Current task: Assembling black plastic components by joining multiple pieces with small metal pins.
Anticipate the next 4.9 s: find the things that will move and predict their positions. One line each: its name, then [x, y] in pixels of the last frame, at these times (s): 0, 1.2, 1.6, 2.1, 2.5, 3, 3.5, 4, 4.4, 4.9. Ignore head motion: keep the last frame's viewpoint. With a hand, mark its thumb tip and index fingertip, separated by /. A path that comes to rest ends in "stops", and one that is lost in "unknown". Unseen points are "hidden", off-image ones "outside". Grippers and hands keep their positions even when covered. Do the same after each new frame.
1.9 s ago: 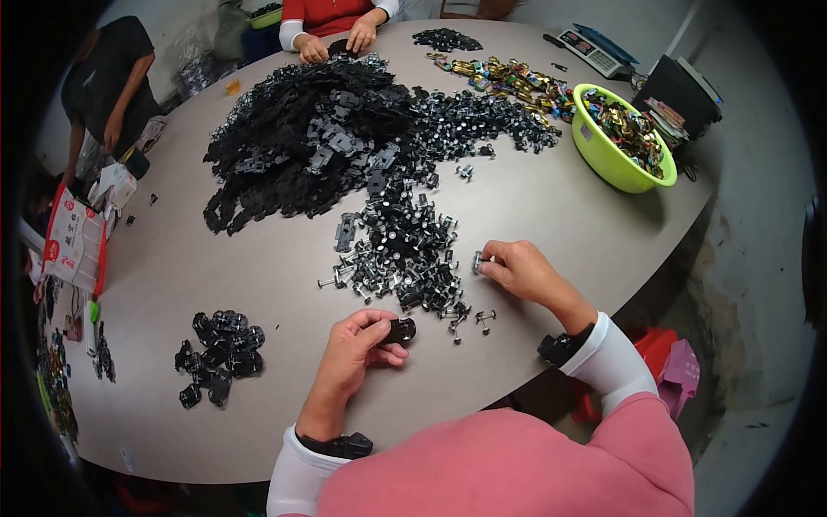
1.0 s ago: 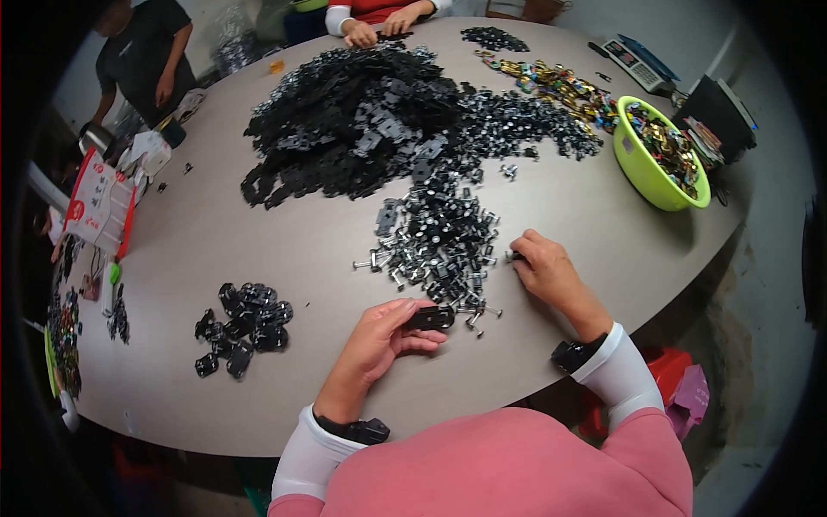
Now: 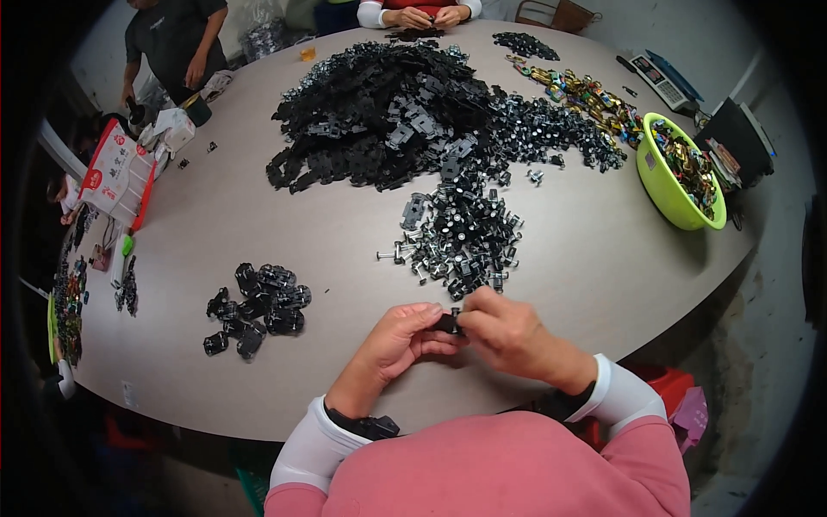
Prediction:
black plastic chassis plate: [446, 323] [444, 347] [436, 352] [435, 355] [392, 338] [228, 286] hidden hidden hidden hidden
black plastic chassis plate: [413, 212] [413, 212] [413, 212] [413, 212] [413, 212] [413, 212] [413, 212] [377, 225] [439, 326] [448, 341]
left hand: [434, 304]/[452, 315] [441, 328]/[446, 343] [425, 351]/[430, 356] [429, 348]/[427, 353] [394, 337]/[382, 337] [236, 281]/[225, 297] [393, 226]/[383, 228] [386, 230]/[370, 225] [444, 337]/[441, 323] [449, 342]/[451, 338]
right hand: [476, 328]/[468, 321] [452, 351]/[453, 346] [450, 359]/[433, 337] [441, 365]/[423, 341] [494, 321]/[487, 307] [516, 313]/[514, 306] [517, 310]/[520, 303] [523, 326]/[518, 303] [490, 336]/[483, 309] [460, 356]/[455, 328]

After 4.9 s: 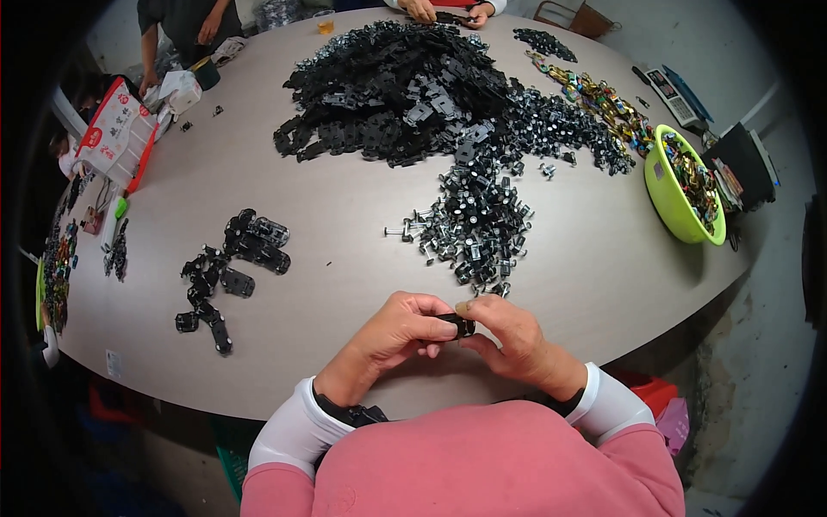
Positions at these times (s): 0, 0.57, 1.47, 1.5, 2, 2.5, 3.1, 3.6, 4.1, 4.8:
black plastic chassis plate: [451, 326] [441, 316] [447, 307] [447, 306] [456, 291] [450, 302] [445, 303] [432, 291] [298, 270] [291, 245]
small metal pin with wheels: hidden hidden [524, 274] [510, 278] [464, 287] [456, 306] [450, 297] hidden hidden hidden
left hand: [452, 326]/[454, 323] [439, 312]/[445, 310] [446, 307]/[452, 287] [448, 309]/[453, 287] [454, 285]/[456, 278] [448, 298]/[457, 281] [437, 290]/[439, 305] [446, 300]/[427, 298] [307, 268]/[289, 270] [411, 252]/[413, 252]
right hand: [462, 342]/[462, 311] [518, 226]/[518, 212] [531, 263]/[530, 265] [517, 270]/[517, 273] [470, 294]/[468, 285] [465, 308]/[466, 308] [462, 313]/[464, 313] [450, 312]/[438, 291] [532, 228]/[533, 222] [468, 258]/[469, 246]

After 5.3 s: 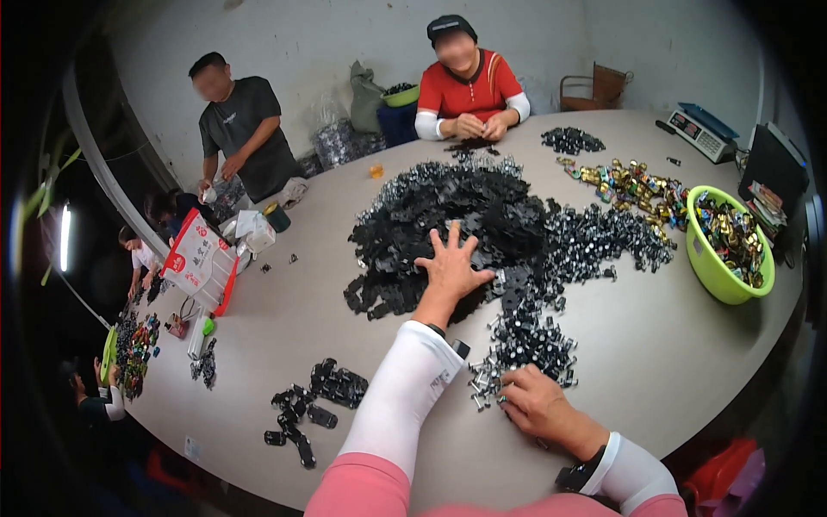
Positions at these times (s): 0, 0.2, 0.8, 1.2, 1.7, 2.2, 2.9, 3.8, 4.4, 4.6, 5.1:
bunch of flat black plastic plates: [451, 269] [443, 299] [430, 399] [420, 406] stops
pile of black wheeled chassis: [314, 402] [314, 402] [314, 402] [307, 403] [283, 413] [279, 408] [250, 406] stops
small cluster of black and silver parts: [204, 366] [204, 366] [204, 366] [204, 366] [204, 366] [204, 366] [204, 366] [204, 366] [196, 376] [191, 382] [194, 382]
left hand: [490, 278]/[475, 243] [469, 294]/[456, 263] [461, 428]/[427, 377] [355, 378]/[341, 356] [287, 378]/[273, 365] [331, 428]/[304, 396] [280, 377]/[265, 365] [230, 391]/[217, 380] [218, 364]/[210, 358] [203, 377]/[188, 370] [187, 388]/[192, 389]
right hand: [506, 403]/[505, 397] [510, 399]/[509, 392] [522, 390]/[520, 383] [526, 387]/[522, 381] [529, 382]/[525, 379] unknown

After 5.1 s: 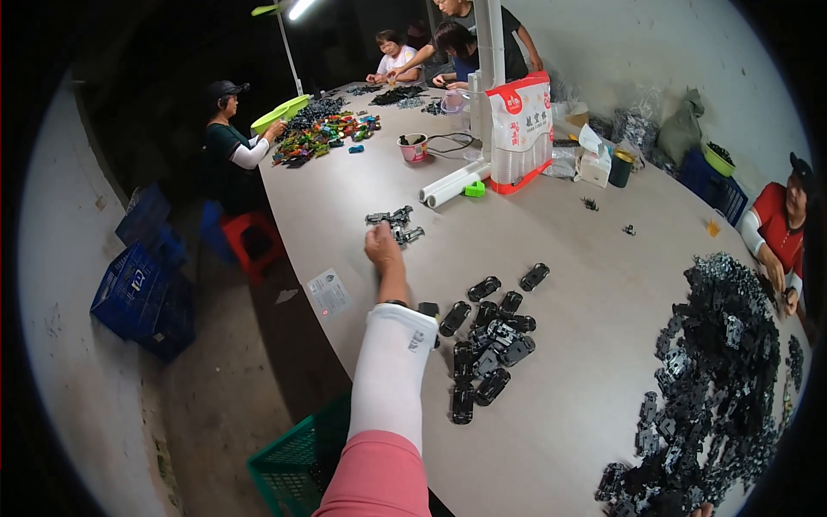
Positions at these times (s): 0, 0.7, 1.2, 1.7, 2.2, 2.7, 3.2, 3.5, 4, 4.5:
black plastic chassis plate: hidden hidden hidden hidden hidden hidden hidden hidden [688, 493] outside
left hand: [376, 221]/[378, 225] [376, 194]/[386, 194] [422, 288]/[406, 283] [524, 355]/[519, 336] outside [658, 495]/[670, 479] [640, 515]/[659, 507] [635, 512]/[652, 507] [687, 493]/[694, 483] outside
right hand: [689, 515]/[690, 512] [688, 512]/[691, 508] [687, 513]/[689, 513] outside outside outside outside outside outside outside

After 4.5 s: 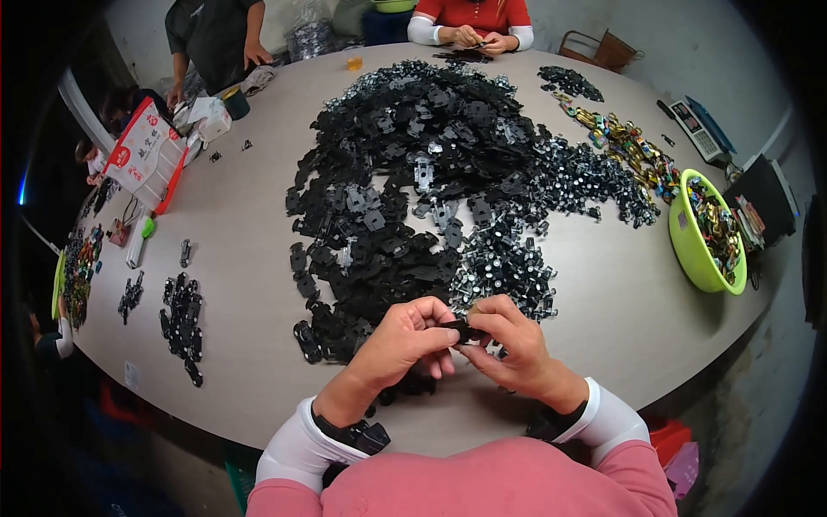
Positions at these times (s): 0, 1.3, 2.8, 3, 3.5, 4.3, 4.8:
black plastic chassis plate: [457, 332] [456, 347] [463, 354] [465, 355] [462, 351] [460, 347] [463, 339]
left hand: [457, 334]/[456, 327] [457, 330]/[457, 334] [456, 337]/[460, 353] [458, 339]/[458, 356] [460, 338]/[459, 351] [461, 336]/[439, 343] [452, 331]/[431, 334]
right hand: [466, 344]/[467, 322] [535, 355]/[531, 353] [481, 359]/[480, 359] [481, 363]/[482, 364] [477, 359]/[478, 349] [471, 359]/[471, 356] [483, 356]/[488, 332]

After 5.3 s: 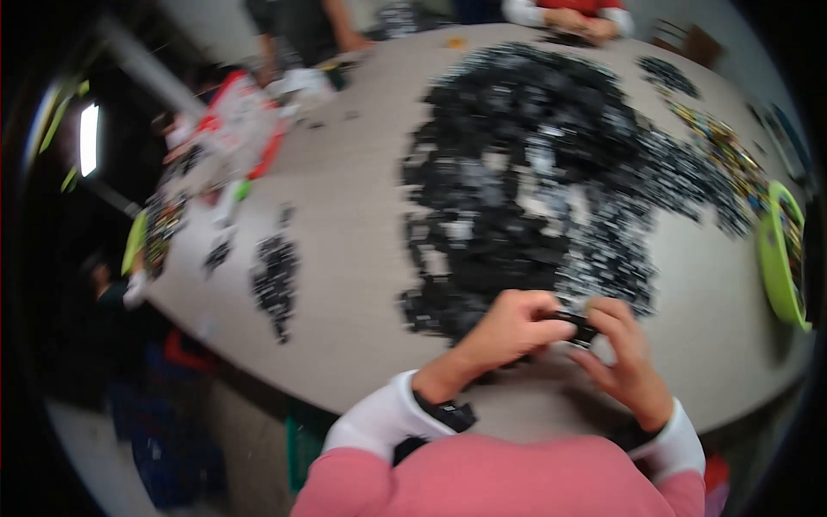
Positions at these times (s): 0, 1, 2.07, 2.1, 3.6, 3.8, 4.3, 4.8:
black plastic chassis plate: hidden hidden [551, 337] [553, 339] [557, 353] [555, 352] [564, 351] [564, 354]
left hand: [557, 326]/[556, 320] [516, 334]/[525, 326] [548, 330]/[556, 322] [552, 333]/[559, 327] [564, 357]/[565, 348] [562, 355]/[563, 348] [561, 331]/[570, 340] [558, 332]/[570, 341]
right hand: [580, 351]/[588, 317] [577, 376]/[572, 369] [578, 354]/[578, 332] [576, 356]/[576, 333] [650, 231]/[649, 225] [656, 255]/[659, 254] [675, 272]/[671, 267] [660, 263]/[656, 256]

